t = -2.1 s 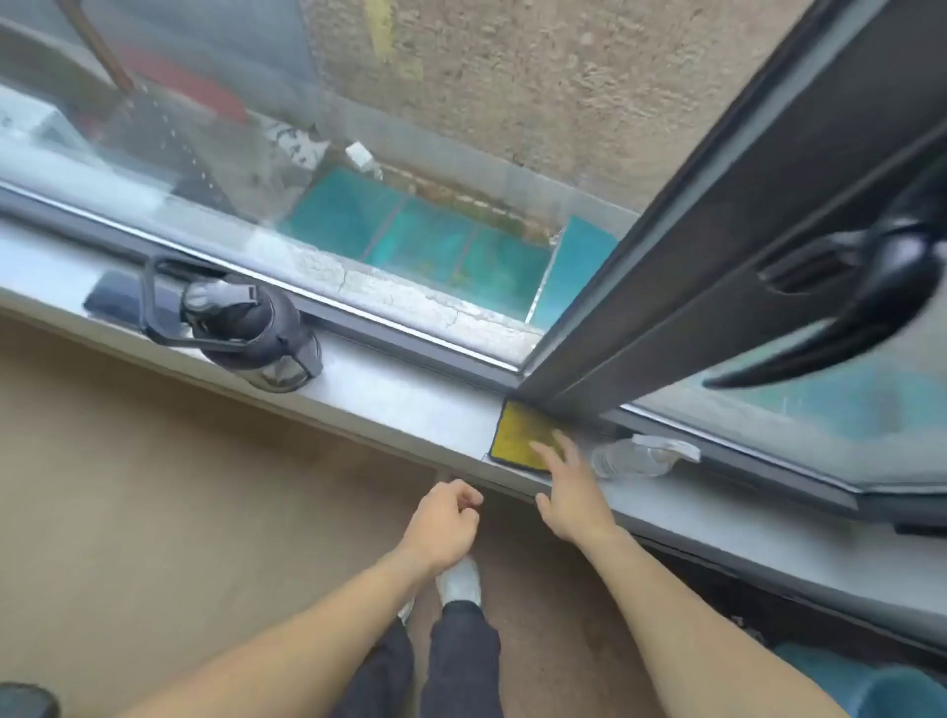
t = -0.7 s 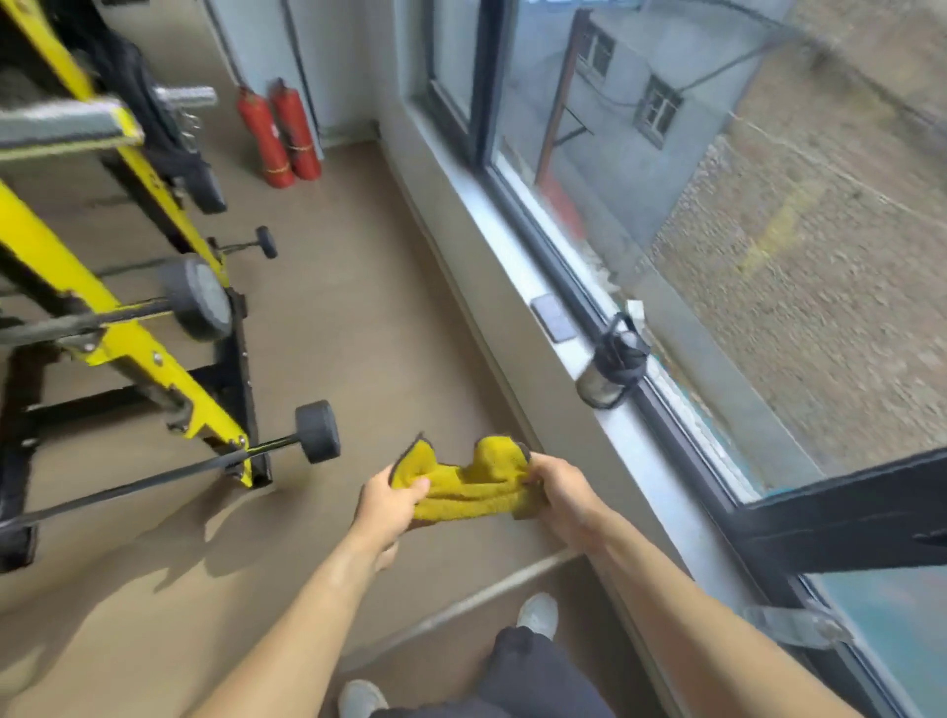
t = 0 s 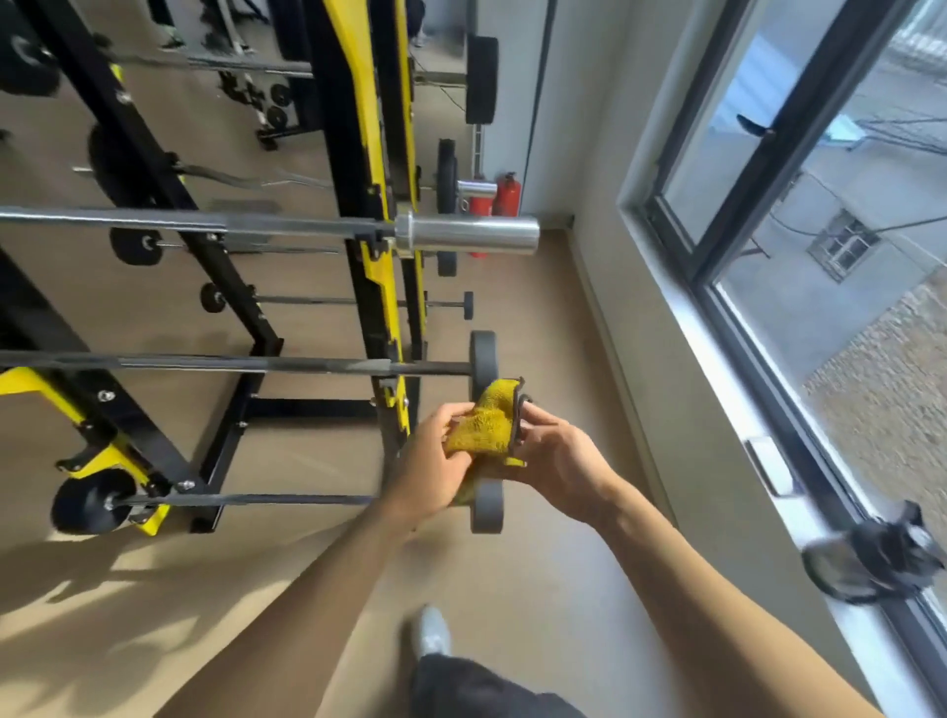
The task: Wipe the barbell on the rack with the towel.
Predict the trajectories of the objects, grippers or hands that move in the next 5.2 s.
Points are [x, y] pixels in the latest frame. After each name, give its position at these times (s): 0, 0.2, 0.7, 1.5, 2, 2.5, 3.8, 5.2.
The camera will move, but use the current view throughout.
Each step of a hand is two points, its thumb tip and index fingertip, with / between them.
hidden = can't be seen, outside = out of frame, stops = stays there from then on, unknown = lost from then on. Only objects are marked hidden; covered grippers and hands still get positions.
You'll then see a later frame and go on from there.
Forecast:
yellow towel: [487, 429] [421, 397] [350, 285] [313, 241] [273, 248] [128, 244] hidden [14, 348]
left hand: [465, 449]/[474, 406] [432, 343]/[443, 363] [342, 258]/[361, 269] [222, 204]/[241, 210] [163, 179]/[189, 188] [89, 199]/[111, 212] outside outside
right hand: [511, 448]/[483, 415] [437, 375]/[457, 339] [369, 257]/[359, 216] [291, 248]/[309, 232] [244, 245]/[267, 232] [104, 232]/[128, 219] outside [15, 377]/[46, 324]

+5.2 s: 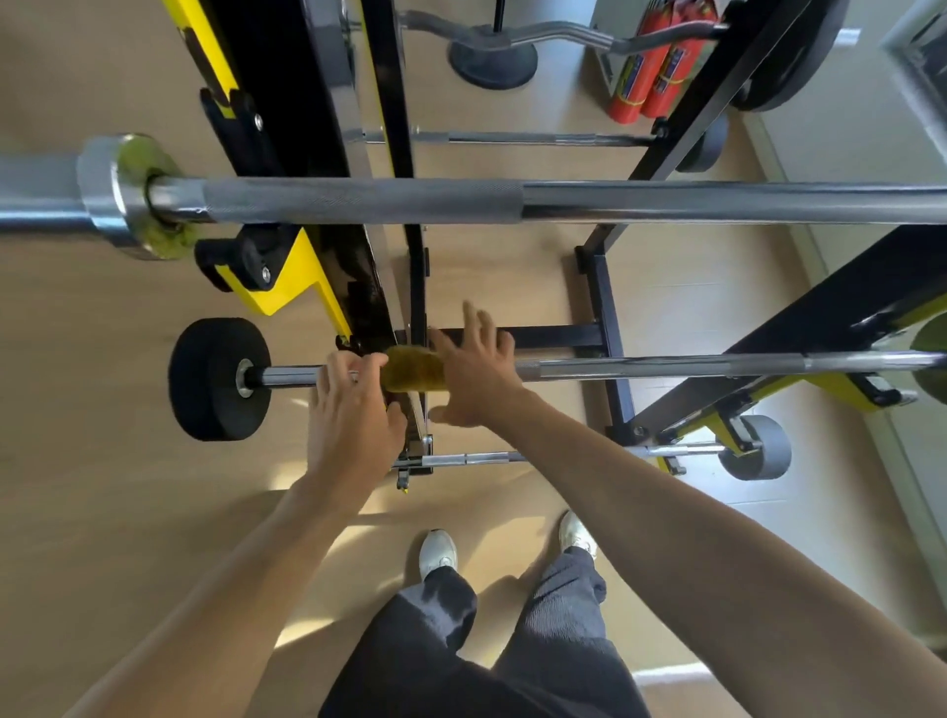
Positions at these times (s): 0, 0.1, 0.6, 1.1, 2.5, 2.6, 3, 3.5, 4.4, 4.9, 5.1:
yellow towel: [413, 370] [397, 375] [452, 373] [502, 372] [810, 364] [816, 366] [825, 385] [675, 541] [629, 452] [624, 464] [605, 467]
left hand: [394, 407]/[379, 363] [393, 408]/[386, 370] [419, 394]/[413, 357] [504, 391]/[495, 337] [703, 391]/[693, 366] [704, 393]/[694, 363] [735, 435]/[734, 420] [685, 558]/[664, 524] [634, 489]/[633, 478] [572, 485]/[571, 489] [568, 491]/[565, 496]
right hand: [429, 411]/[429, 328] [404, 414]/[405, 336] [406, 360]/[408, 358] [497, 390]/[509, 363] [823, 388]/[824, 348] [831, 374]/[829, 341] [809, 429]/[822, 390] [691, 524]/[661, 529] [632, 461]/[634, 440] [617, 460]/[620, 446] [594, 462]/[600, 451]

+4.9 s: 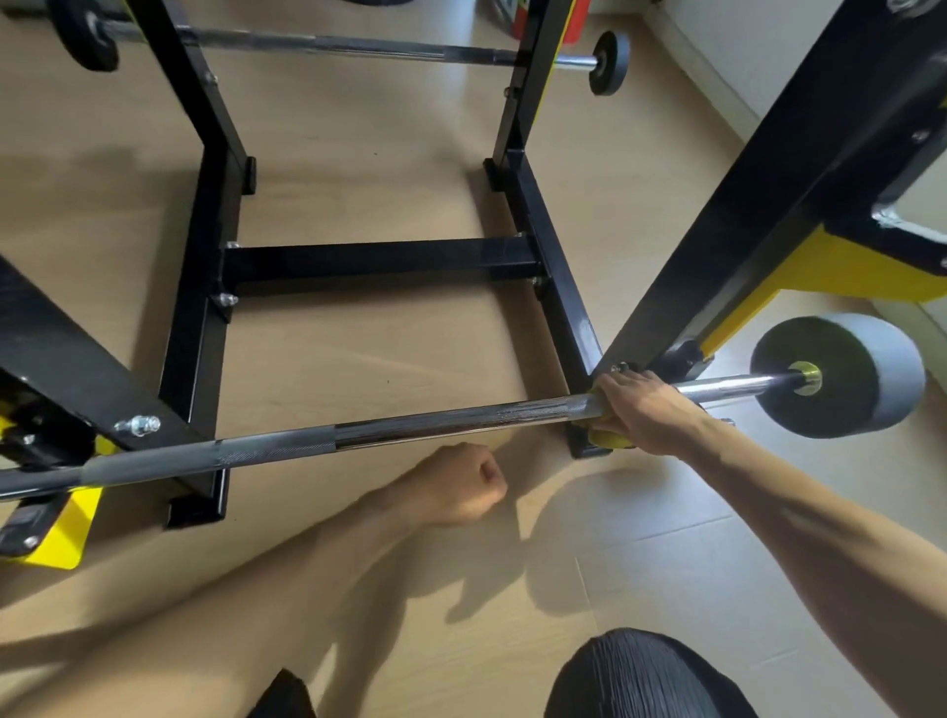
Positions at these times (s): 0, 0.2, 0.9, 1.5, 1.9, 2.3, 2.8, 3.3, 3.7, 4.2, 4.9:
yellow towel: [607, 429] [569, 439] [482, 419] [291, 447] [170, 462] [60, 484] [311, 651] hidden hidden hidden hidden
left hand: [497, 482]/[496, 495] [489, 499]/[484, 513] [424, 499]/[410, 506] [294, 544]/[287, 569] [171, 556]/[172, 584] [155, 559]/[132, 598] [250, 633]/[241, 648] unknown
right hand: [591, 423]/[593, 394] [545, 430]/[554, 406] [472, 429]/[492, 421] [297, 453]/[308, 430] [198, 467]/[198, 453] [72, 468]/[85, 454] [257, 610]/[266, 602] unknown

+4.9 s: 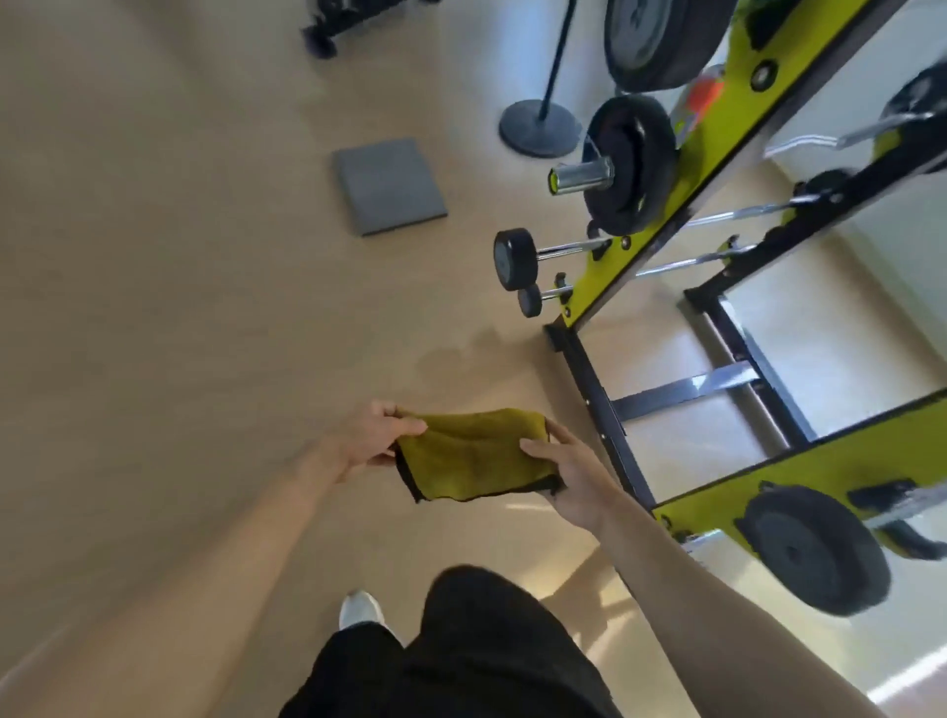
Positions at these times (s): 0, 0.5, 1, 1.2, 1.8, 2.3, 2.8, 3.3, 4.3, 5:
yellow towel: [473, 453] [444, 238] [480, 98] [494, 64] outside outside outside [816, 22] [928, 12] outside
left hand: [427, 428]/[421, 427] [422, 223]/[410, 223] [465, 77]/[472, 85] [492, 49]/[496, 52] [659, 18]/[679, 39] outside [795, 4]/[787, 22] [805, 28]/[802, 32] [926, 20]/[924, 16] outside
right hand: [518, 443]/[524, 418] [485, 227]/[486, 223] [511, 93]/[523, 104] [511, 64]/[523, 75] outside outside outside [821, 14]/[830, 23] [942, 8]/outside outside

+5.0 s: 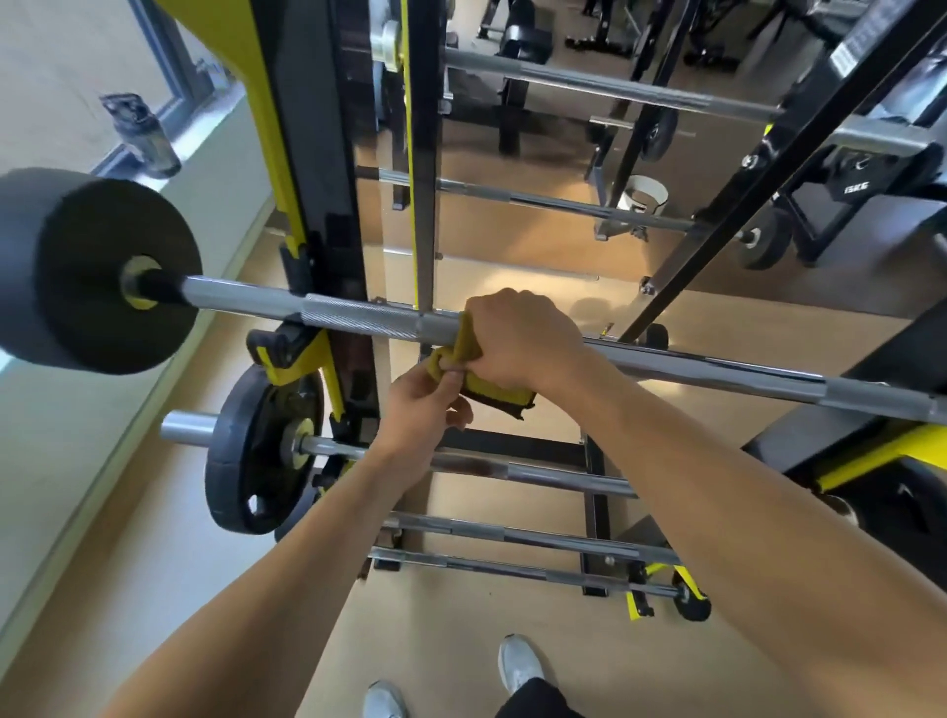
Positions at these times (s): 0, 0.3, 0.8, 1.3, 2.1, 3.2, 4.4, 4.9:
yellow towel: [476, 370] [416, 365] [402, 330] [342, 394] [368, 467] [329, 463] [470, 481] [563, 494]
left hand: [456, 372]/[467, 380] [401, 364]/[411, 363] [323, 375]/[337, 369] [328, 441]/[363, 406] [334, 492]/[337, 502] [334, 496]/[325, 497] [453, 476]/[442, 480] [523, 489]/[528, 488]
right hand: [442, 360]/[477, 334] [380, 351]/[416, 323] [316, 309]/[320, 302] [351, 437]/[342, 389] [382, 442]/[396, 415] [335, 453]/[331, 445] [486, 479]/[480, 453] [576, 491]/[573, 473]

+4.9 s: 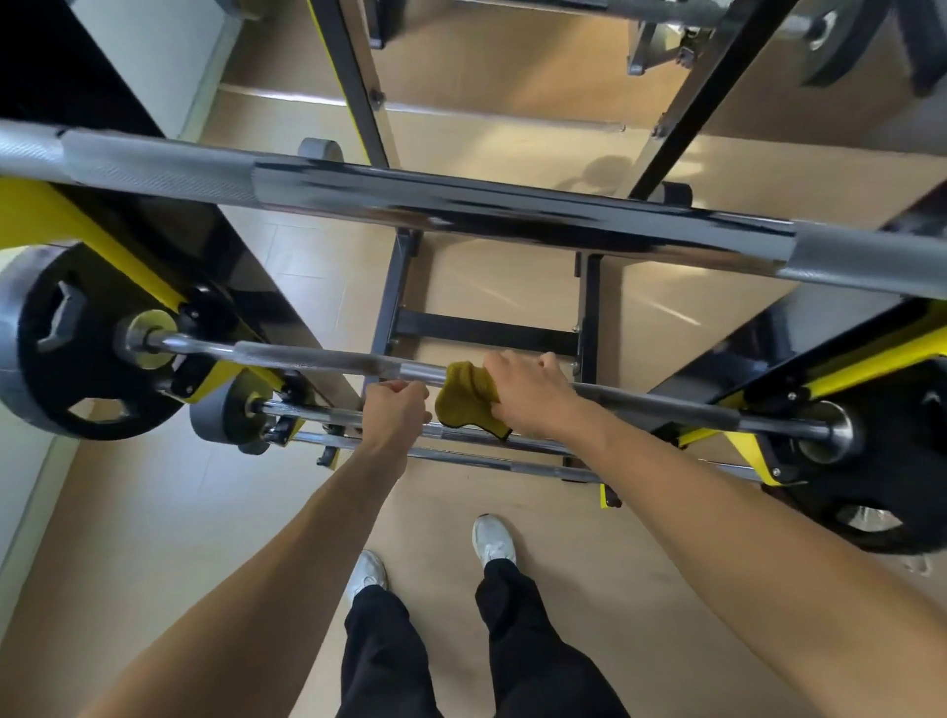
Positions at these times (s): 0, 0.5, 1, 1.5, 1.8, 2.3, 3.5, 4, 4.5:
yellow towel: [471, 398] [603, 411] [723, 429] [743, 433] [690, 497] [527, 552] [680, 462] [662, 459] [607, 456]
left hand: [415, 392]/[423, 392] [505, 399]/[514, 408] [628, 430]/[637, 442] [694, 427]/[692, 437] [731, 463]/[714, 438] [558, 511]/[539, 513] [649, 454]/[646, 430] [636, 467]/[646, 434] [591, 467]/[593, 427]
right hand: [487, 395]/[486, 374] [636, 412]/[622, 384] [770, 444]/[758, 414] [761, 482]/[768, 432] [696, 479]/[684, 473] [546, 537]/[526, 512] [691, 474]/[710, 452] [660, 464]/[666, 465] [593, 468]/[596, 439]

